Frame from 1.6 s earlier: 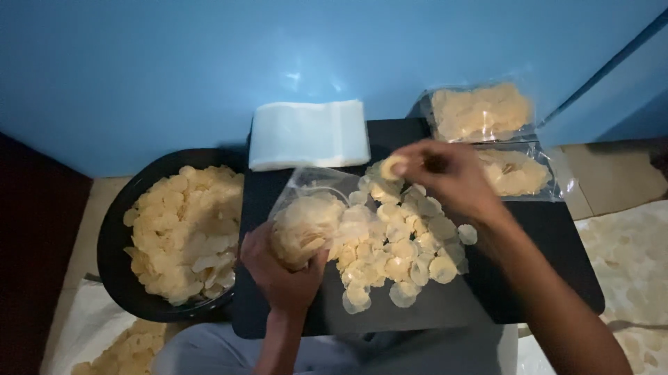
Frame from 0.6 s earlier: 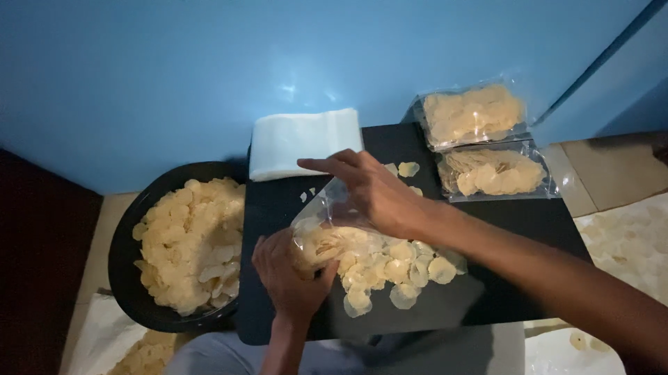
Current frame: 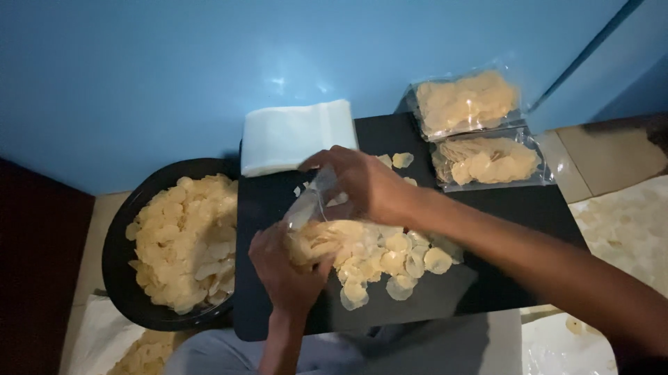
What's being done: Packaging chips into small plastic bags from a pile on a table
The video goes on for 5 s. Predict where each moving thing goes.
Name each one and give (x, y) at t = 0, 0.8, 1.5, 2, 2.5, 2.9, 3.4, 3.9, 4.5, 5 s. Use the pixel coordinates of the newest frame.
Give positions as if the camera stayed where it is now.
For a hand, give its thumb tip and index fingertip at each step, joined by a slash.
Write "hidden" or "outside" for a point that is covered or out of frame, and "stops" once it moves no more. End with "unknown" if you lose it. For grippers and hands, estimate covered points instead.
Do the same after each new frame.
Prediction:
partly filled clear plastic bag of chips: (317, 224) (288, 218) (300, 217) (301, 216) (308, 219) (318, 218) stops
handful of pale round chips: hidden hidden hidden (375, 215) (389, 200) (352, 195) (342, 227) (340, 231) hidden hidden
left hand: (330, 251)/(282, 227) (306, 239)/(250, 234) (311, 244)/(260, 232) (312, 242)/(259, 231) (322, 248)/(269, 229) (329, 250)/(278, 229) (330, 253)/(282, 227) (329, 253)/(281, 229) (331, 251)/(278, 229) (335, 251)/(281, 225)
right hand: (315, 215)/(322, 208) (338, 235)/(332, 213) (357, 233)/(345, 209) (380, 226)/(362, 202) (395, 203)/(398, 200) (360, 200)/(362, 194) (348, 227)/(338, 222) (356, 225)/(352, 236) (370, 232)/(343, 231) (348, 243)/(336, 246)

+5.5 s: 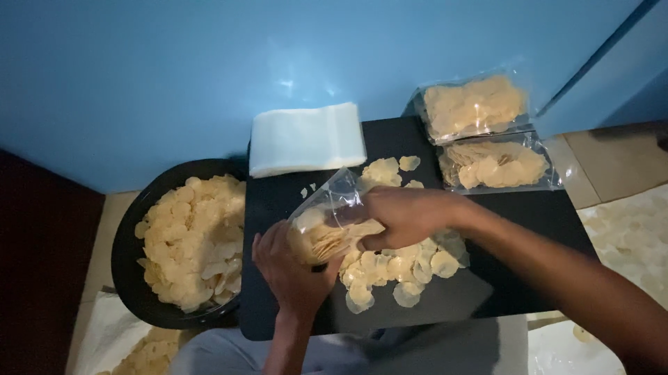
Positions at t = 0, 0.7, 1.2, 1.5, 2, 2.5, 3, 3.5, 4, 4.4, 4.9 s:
partly filled clear plastic bag of chips: (328, 219) (330, 226) (324, 221) (327, 225) (348, 206) (337, 221) (310, 222) (301, 234) (301, 232) (310, 236) (309, 233)
handful of pale round chips: hidden hidden hidden hidden hidden hidden hidden (382, 177) (373, 183) (391, 167) (352, 198)
left hand: (342, 252)/(291, 224) (344, 253)/(295, 227) (344, 250)/(290, 223) (352, 260)/(292, 222) (291, 232)/(290, 214) (292, 231)/(310, 228) (267, 255)/(255, 239) (242, 269)/(257, 241) (259, 268)/(255, 245) (252, 267)/(263, 245) (264, 263)/(272, 245)
right hand: (361, 248)/(336, 232) (359, 260)/(325, 237) (344, 245)/(318, 222) (340, 258)/(341, 249) (381, 209)/(350, 217) (365, 225)/(346, 240) (413, 182)/(397, 180) (424, 190)/(405, 175) (375, 199)/(373, 173) (394, 176)/(396, 155) (358, 209)/(358, 199)

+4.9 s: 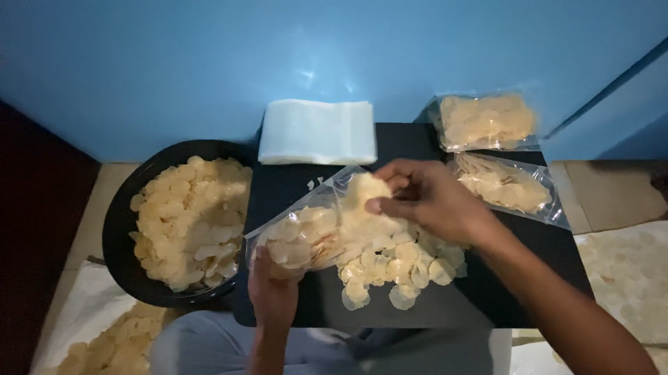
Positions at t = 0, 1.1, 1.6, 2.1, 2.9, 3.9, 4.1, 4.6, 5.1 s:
partly filled clear plastic bag of chips: (313, 226) (315, 233) (317, 231) (319, 233) (324, 222) (293, 225) (294, 225) (304, 225) (306, 224)
handful of pale round chips: (367, 195) (354, 237) (352, 240) hidden hidden hidden hidden hidden hidden
handful of pale round chips: hidden hidden hidden hidden hidden (443, 232) (439, 214) (415, 209) (419, 213)
left hand: (265, 251)/(274, 233) (277, 255)/(276, 240) (277, 253)/(283, 237) (273, 251)/(277, 232) (296, 261)/(273, 239) (246, 251)/(258, 229) (246, 251)/(259, 229) (272, 254)/(261, 236) (266, 255)/(260, 231)
right hand: (372, 206)/(372, 196) (365, 252)/(353, 244) (365, 248)/(355, 248) (388, 240)/(357, 246) (375, 244)/(362, 250) (443, 242)/(450, 232) (442, 223)/(446, 203) (419, 215)/(412, 190) (424, 222)/(418, 209)

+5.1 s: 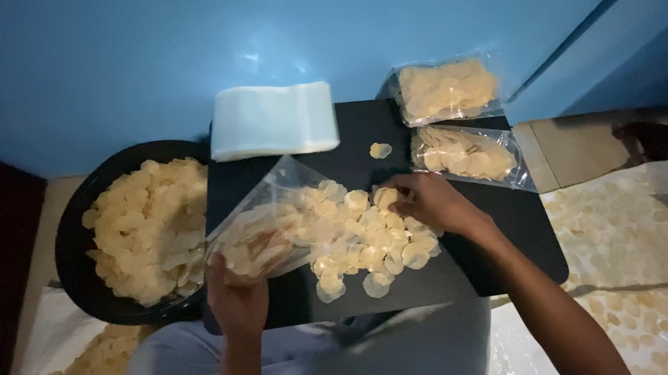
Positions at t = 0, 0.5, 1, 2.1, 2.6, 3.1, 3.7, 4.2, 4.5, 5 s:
partly filled clear plastic bag of chips: (271, 223) (283, 222) (288, 230) (291, 234) (284, 225) (288, 219) (258, 224) stops
handful of pale round chips: (386, 198) (365, 186) (343, 231) hidden hidden hidden hidden hidden hidden hidden
handful of pale round chips: hidden hidden hidden hidden hidden hidden hidden (415, 200) (419, 202) (388, 219)
left hand: (231, 262)/(223, 237) (254, 264)/(231, 243) (264, 267)/(236, 248) (267, 269)/(236, 245) (239, 260)/(240, 239) (253, 259)/(235, 238) (206, 262)/(217, 238) stops
right hand: (391, 206)/(385, 193) (361, 204)/(360, 198) (346, 245)/(326, 245) (347, 243)/(323, 258) (358, 234)/(336, 245) (355, 223)/(348, 221) (436, 223)/(435, 222) (420, 206)/(419, 206) (426, 196)/(422, 187) (375, 225)/(388, 206)

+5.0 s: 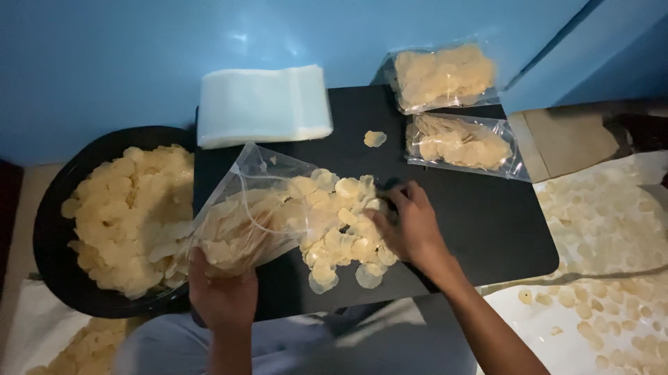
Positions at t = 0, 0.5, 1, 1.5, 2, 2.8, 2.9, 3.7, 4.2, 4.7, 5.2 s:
partly filled clear plastic bag of chips: (252, 215) (251, 214) (255, 213) (279, 214) (279, 221) (276, 217) stops
handful of pale round chips: (380, 208) (421, 193) (407, 226) (413, 222) (354, 180) (317, 216) hidden hidden hidden hidden hidden
left hand: (194, 253)/(206, 228) (192, 256)/(204, 229) (235, 259)/(208, 242) (225, 254)/(226, 231) (219, 253)/(231, 236) (234, 254)/(223, 239) (240, 256)/(218, 239) (251, 262)/(224, 244) (232, 259)/(223, 239) (219, 253)/(231, 228) (255, 259)/(226, 243)
right hand: (367, 215)/(380, 196) (424, 190)/(425, 180) (402, 232)/(416, 218) (412, 219)/(412, 213) (350, 182)/(350, 175) (338, 202)/(310, 190) (348, 191)/(323, 181) (334, 229)/(334, 227) (341, 226)/(332, 224) (360, 226)/(350, 212) (334, 207)/(336, 196)

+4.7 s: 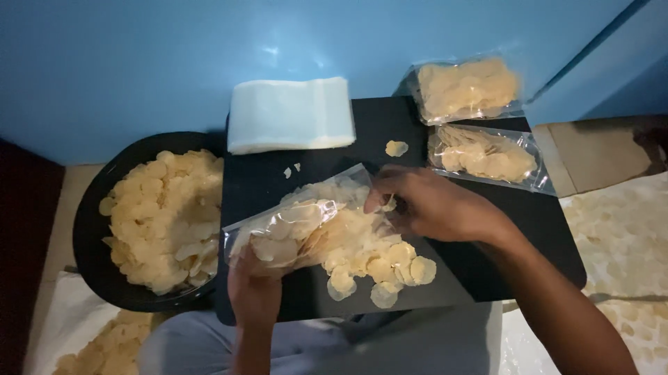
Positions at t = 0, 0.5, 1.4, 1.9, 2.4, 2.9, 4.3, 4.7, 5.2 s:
handful of pale round chips: hidden hidden hidden hidden hidden (409, 263) (401, 255) (427, 219) (410, 219)
left hand: (243, 253)/(254, 230) (275, 261)/(249, 244) (239, 256)/(249, 234) (278, 265)/(248, 244) (272, 262)/(252, 239) (232, 247)/(246, 225) (268, 258)/(253, 236) (281, 267)/(256, 239) (278, 270)/(258, 245)
right hand: (381, 231)/(372, 217) (357, 212)/(359, 202) (349, 259)/(336, 244) (346, 249)/(334, 243) (345, 246)/(321, 243) (418, 230)/(411, 216) (402, 266)/(409, 248) (430, 232)/(430, 221) (404, 231)/(398, 222)

